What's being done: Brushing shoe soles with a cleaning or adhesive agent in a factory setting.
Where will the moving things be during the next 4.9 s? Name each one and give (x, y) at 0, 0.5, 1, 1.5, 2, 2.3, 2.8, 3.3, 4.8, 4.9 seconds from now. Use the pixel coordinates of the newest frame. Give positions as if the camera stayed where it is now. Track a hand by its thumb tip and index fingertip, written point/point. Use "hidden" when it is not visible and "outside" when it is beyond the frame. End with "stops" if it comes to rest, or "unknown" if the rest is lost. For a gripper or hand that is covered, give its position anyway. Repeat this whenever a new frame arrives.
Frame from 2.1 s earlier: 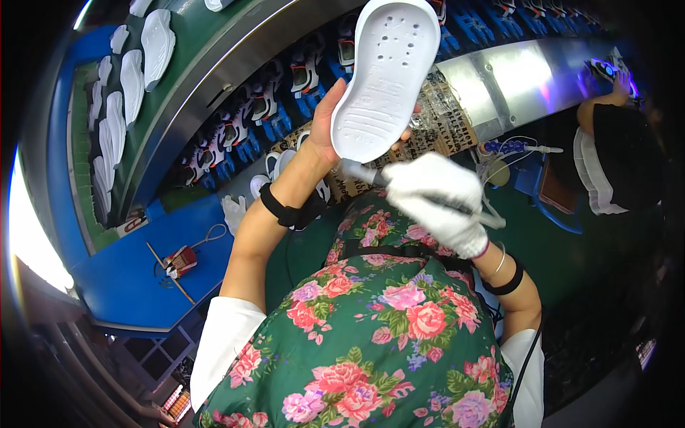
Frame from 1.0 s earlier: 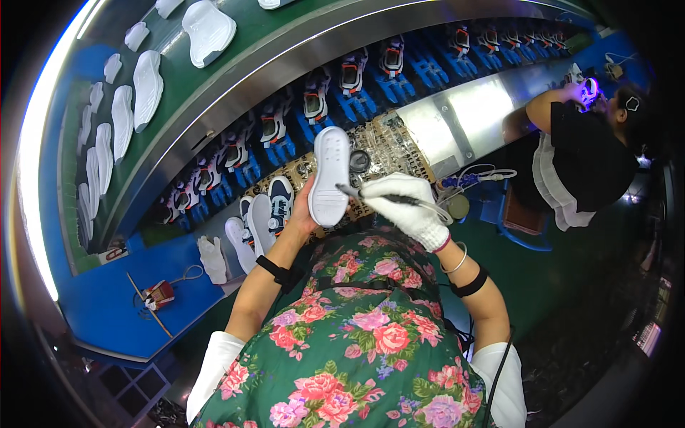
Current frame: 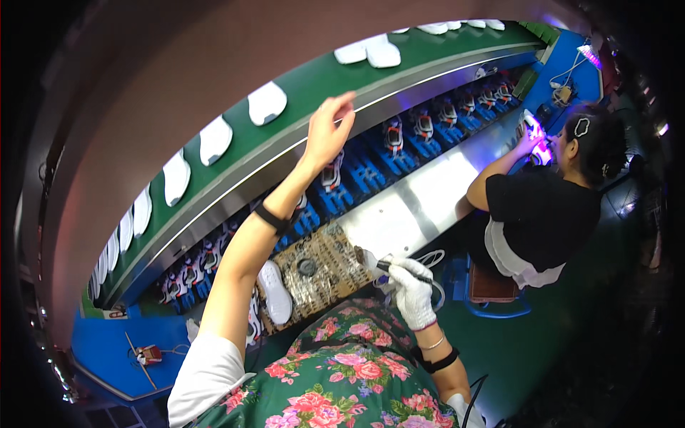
black-handled brush with hose: (390, 267) (399, 266) (377, 257) (300, 278) (270, 281) (271, 272) (265, 304) (266, 306) (303, 292) (301, 296)
white shoe sole: (352, 51) (333, 55) (290, 227) (286, 283) (286, 291) (275, 291) (264, 286) (252, 275) (293, 287) (297, 283)
left hand: (351, 117)/(346, 94) (327, 60)/(319, 60) (278, 244)/(303, 226) (256, 268)/(300, 258) (260, 277)/(307, 267) (252, 274)/(298, 266) (238, 273)/(282, 261) (230, 269)/(279, 270) (286, 277)/(309, 281) (275, 271)/(305, 274)
right hand: (393, 272)/(392, 264) (401, 269)/(400, 260) (385, 264)/(389, 254) (305, 288)/(304, 274) (282, 304)/(270, 295) (283, 294)/(273, 285) (279, 315)/(269, 308) (284, 331)/(271, 325) (309, 300)/(305, 292) (307, 305)/(303, 296)

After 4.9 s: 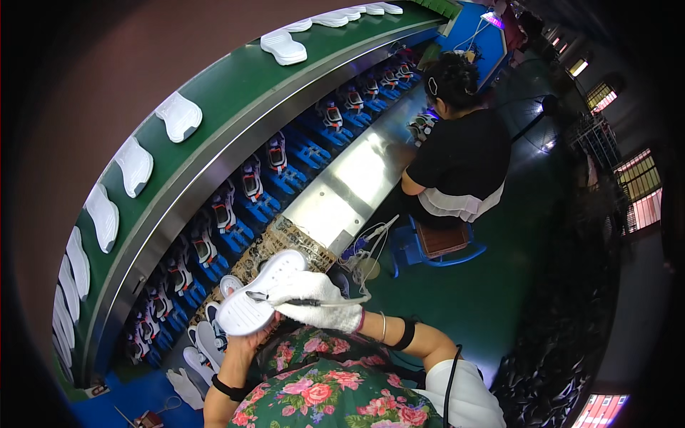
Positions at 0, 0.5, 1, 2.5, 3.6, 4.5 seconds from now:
black-handled brush with hose: (273, 300) (272, 270) (251, 292) (272, 323) (277, 299) (293, 240)
white shoe sole: (260, 292) (262, 280) (260, 291) (244, 263) (259, 256) (276, 264)
left hand: (232, 289)/(263, 283) (237, 284)/(272, 269) (242, 294)/(274, 278) (217, 267)/(261, 248) (223, 263)/(271, 245) (251, 264)/(286, 256)
right hand: (282, 307)/(275, 299) (287, 291)/(279, 274) (270, 300)/(259, 291) (287, 328)/(280, 324) (300, 319)/(290, 314) (304, 254)/(297, 245)

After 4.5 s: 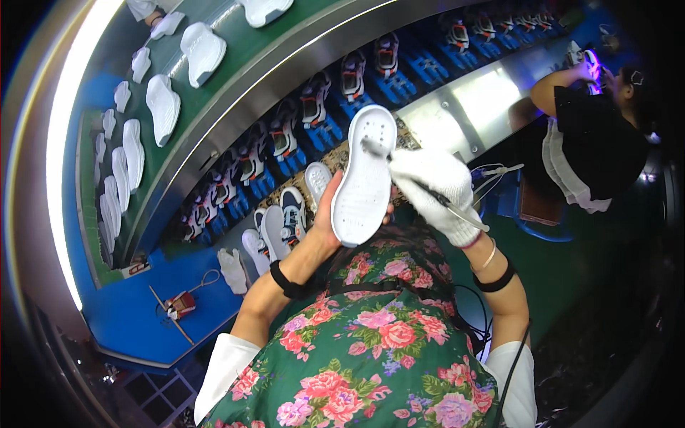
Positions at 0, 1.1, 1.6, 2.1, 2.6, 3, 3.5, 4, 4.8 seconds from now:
black-handled brush with hose: (394, 159) (479, 164) (473, 161) (417, 151) (381, 126) (366, 154) (368, 191) (360, 198) (362, 224)
white shoe sole: (364, 177) hidden outside stops
white shoe sole: hidden outside outside (377, 177) (379, 172) (369, 178) (352, 167) (340, 151) (358, 165)
left hand: (335, 168)/(378, 169) outside (367, 13)/outside (340, 166)/(394, 169) (334, 158)/(389, 144) (320, 162)/(380, 153) (306, 156)/(366, 140) (296, 148)/(366, 148) (317, 134)/(381, 153)
right hand: (402, 180)/(397, 167) (483, 170)/(483, 160) (474, 165)/(472, 155) (432, 168)/(428, 151) (393, 161)/(384, 143) (380, 187)/(371, 175) (386, 203)/(380, 189) (383, 228)/(370, 219) (380, 248)/(368, 240)

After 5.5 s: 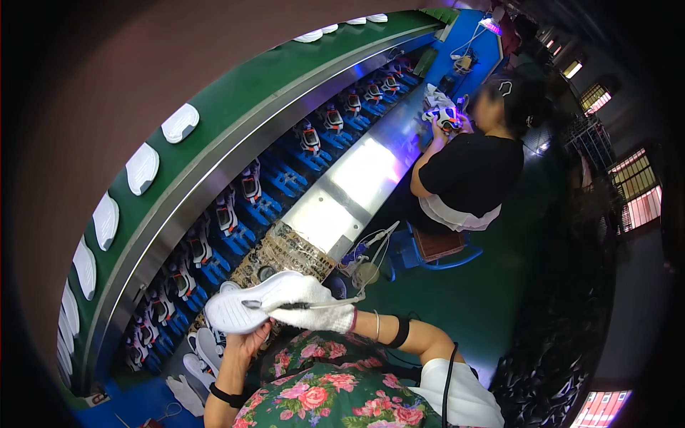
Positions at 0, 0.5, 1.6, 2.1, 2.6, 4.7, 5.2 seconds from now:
black-handled brush with hose: (270, 306) (264, 285) (248, 292) (262, 330) (264, 326) (348, 230) (356, 228)
white shoe sole: (253, 304) (256, 288) (238, 280) (231, 276) (235, 268) (207, 97) (207, 97)
left hand: (234, 304)/(254, 297) (232, 293)/(263, 277) (217, 284)/(252, 260) (208, 282)/(249, 257) (205, 275)/(251, 253) (185, 121)/(231, 104) (267, 61)/(252, 48)
right hand: (274, 314)/(268, 308) (278, 299)/(271, 290) (270, 311)/(258, 300) (277, 330)/(266, 323) (285, 338)/(273, 336) (358, 232)/(355, 225) (365, 230)/(360, 225)

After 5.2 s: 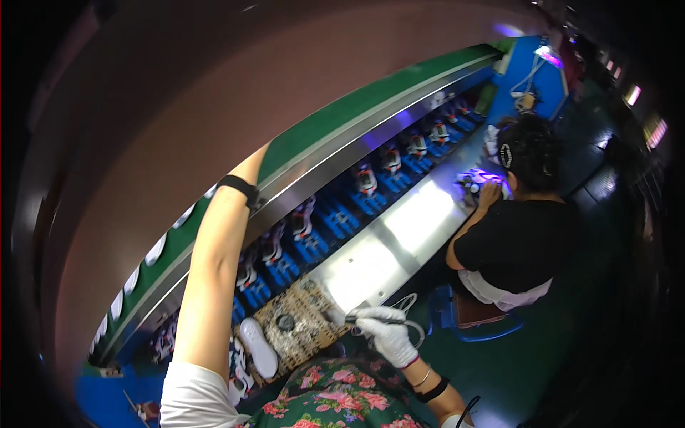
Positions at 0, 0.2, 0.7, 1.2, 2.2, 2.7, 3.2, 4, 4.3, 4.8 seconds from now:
black-handled brush with hose: (356, 320) (367, 318) (342, 325) (296, 327) (245, 352) (253, 339) (251, 370) (261, 379) (263, 379) (288, 338)
white shoe sole: hidden hidden (230, 166) (272, 337) (276, 340) (267, 339) (250, 332) (252, 328) (265, 330) (284, 335)
left hand: (296, 110)/(281, 92) (281, 119)/(269, 106) (208, 186)/(213, 165) (253, 334)/(285, 325) (237, 332)/(283, 318) (229, 326)/(272, 313) (219, 324)/(265, 323) (218, 309)/(264, 310) (232, 304)/(282, 317) (268, 322)/(289, 318)
right hand: (365, 324)/(362, 318) (368, 322)/(364, 315) (345, 328)/(342, 321) (304, 335)/(300, 322) (263, 363)/(250, 358) (266, 357)/(255, 351) (271, 384)/(258, 379) (277, 395)/(267, 389) (279, 394)/(268, 389) (287, 343)/(283, 336)

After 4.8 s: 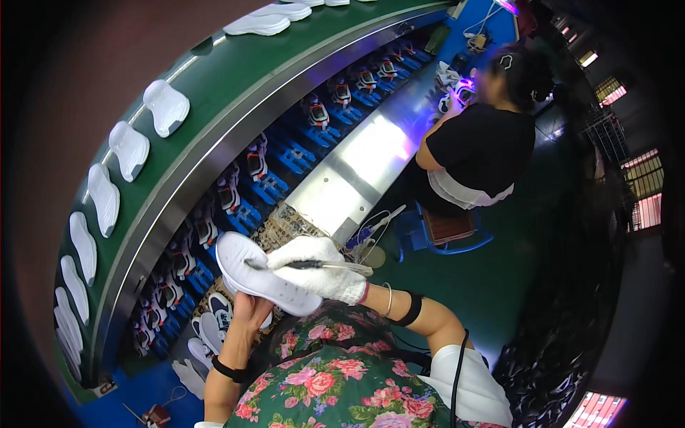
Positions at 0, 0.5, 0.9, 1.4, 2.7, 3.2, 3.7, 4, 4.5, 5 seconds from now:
black-handled brush with hose: (280, 266) (274, 276) (274, 234) (265, 254) (283, 295) (289, 305) (315, 206) (357, 222) (367, 217) (371, 210)
white shoe sole: (265, 278) (256, 266) (277, 263) (267, 260) (257, 228) (267, 216) (290, 227) (271, 191) (222, 75) (222, 75)
left hand: (247, 267)/(267, 258) (230, 278)/(257, 259) (254, 268)/(290, 253) (243, 266)/(281, 249) (222, 235)/(270, 213) (231, 217)/(284, 208) (259, 225)/(300, 218) (233, 208)/(281, 181) (198, 90)/(238, 62) (271, 42)/(252, 41)
right hand: (280, 273)/(275, 264) (286, 291)/(280, 280) (294, 258)/(281, 245) (284, 277)/(274, 270) (304, 311)/(293, 308) (310, 319)/(299, 312) (324, 228)/(318, 218) (363, 228)/(359, 219) (375, 221)/(370, 212) (376, 213)/(371, 206)

